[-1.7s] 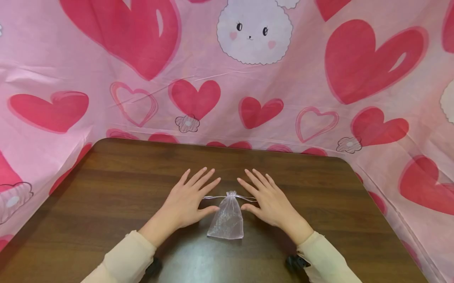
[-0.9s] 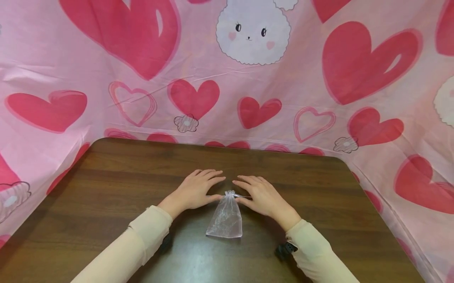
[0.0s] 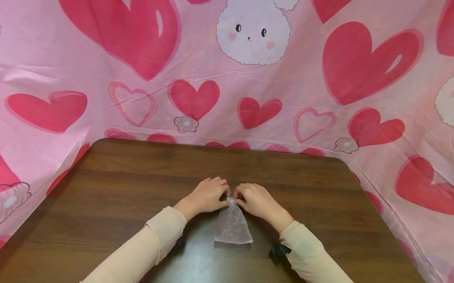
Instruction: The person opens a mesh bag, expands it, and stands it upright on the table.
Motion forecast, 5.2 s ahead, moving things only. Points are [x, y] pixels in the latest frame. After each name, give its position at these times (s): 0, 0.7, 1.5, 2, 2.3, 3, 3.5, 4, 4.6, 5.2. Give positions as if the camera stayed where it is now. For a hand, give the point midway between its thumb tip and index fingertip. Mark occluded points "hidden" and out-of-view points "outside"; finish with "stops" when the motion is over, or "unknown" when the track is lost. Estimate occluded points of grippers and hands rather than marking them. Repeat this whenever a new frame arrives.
sheer mesh drawstring bag: [233, 224] [229, 226] [229, 222] [224, 229] [227, 229] [225, 232] [225, 230] [226, 225] [227, 223] [226, 226]
left hand: [229, 204] [226, 202] [225, 203] [225, 204] [227, 205] [222, 207] [218, 206] [213, 204] [212, 206] [211, 208]
right hand: [235, 203] [233, 201] [234, 206] [236, 206] [236, 206] [238, 208] [241, 207] [245, 205] stops

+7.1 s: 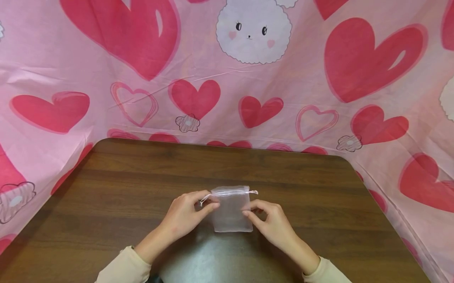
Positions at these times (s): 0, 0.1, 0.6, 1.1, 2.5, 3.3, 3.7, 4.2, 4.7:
sheer mesh drawstring bag: [232, 210] [233, 208] [236, 202] [235, 201] [241, 195] [235, 205] [237, 207] [237, 214] [233, 212]
left hand: [218, 207] [219, 208] [222, 210] [219, 204] [224, 205] [216, 203] [221, 207] [228, 207] [229, 208]
right hand: [242, 214] [244, 212] [246, 208] [244, 209] [251, 193] [257, 198] [251, 197] [246, 202] [238, 207]

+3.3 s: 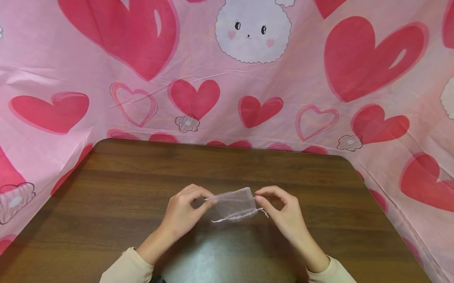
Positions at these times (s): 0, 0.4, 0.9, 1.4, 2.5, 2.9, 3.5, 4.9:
sheer mesh drawstring bag: [235, 205] [236, 208] [237, 214] [233, 212] [234, 213] [229, 205] [224, 205] [230, 206]
left hand: [216, 204] [220, 208] [227, 207] [228, 208] [227, 208] [226, 202] [229, 208] [230, 207]
right hand: [257, 198] [251, 197] [245, 202] [238, 208] [240, 201] [239, 203] [235, 208] [236, 208]

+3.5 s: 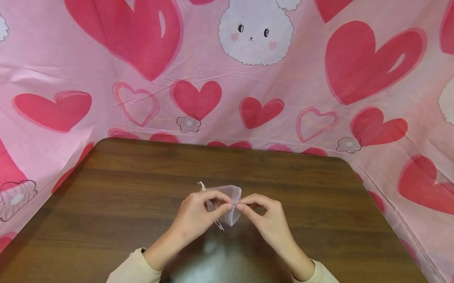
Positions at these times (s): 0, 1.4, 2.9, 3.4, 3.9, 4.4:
left hand: [231, 208] [231, 206] [231, 205] [224, 204] stops

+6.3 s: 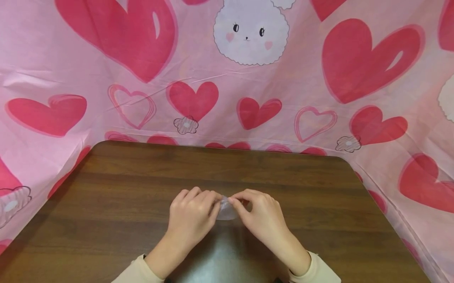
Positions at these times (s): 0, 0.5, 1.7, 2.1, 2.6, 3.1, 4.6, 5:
sheer mesh drawstring bag: [226, 208] [224, 209] [223, 209] [222, 207] [224, 207] [230, 207] [226, 199] [230, 198]
left hand: [216, 200] [217, 200] [220, 202] [217, 199] [217, 196] [220, 199] [216, 190] [222, 194]
right hand: [230, 204] [230, 210] [230, 203] [231, 205] [231, 204] [238, 203] [236, 202] [238, 196]

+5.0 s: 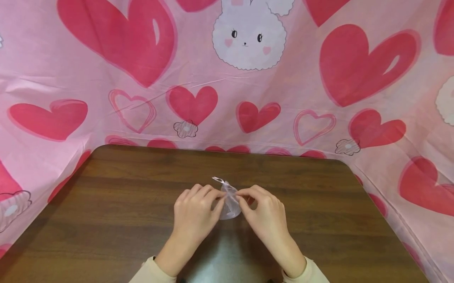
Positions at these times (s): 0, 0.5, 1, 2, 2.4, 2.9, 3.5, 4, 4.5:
sheer mesh drawstring bag: [229, 201] [225, 196] [224, 193] [223, 201] [229, 210] [227, 206] [225, 202] stops

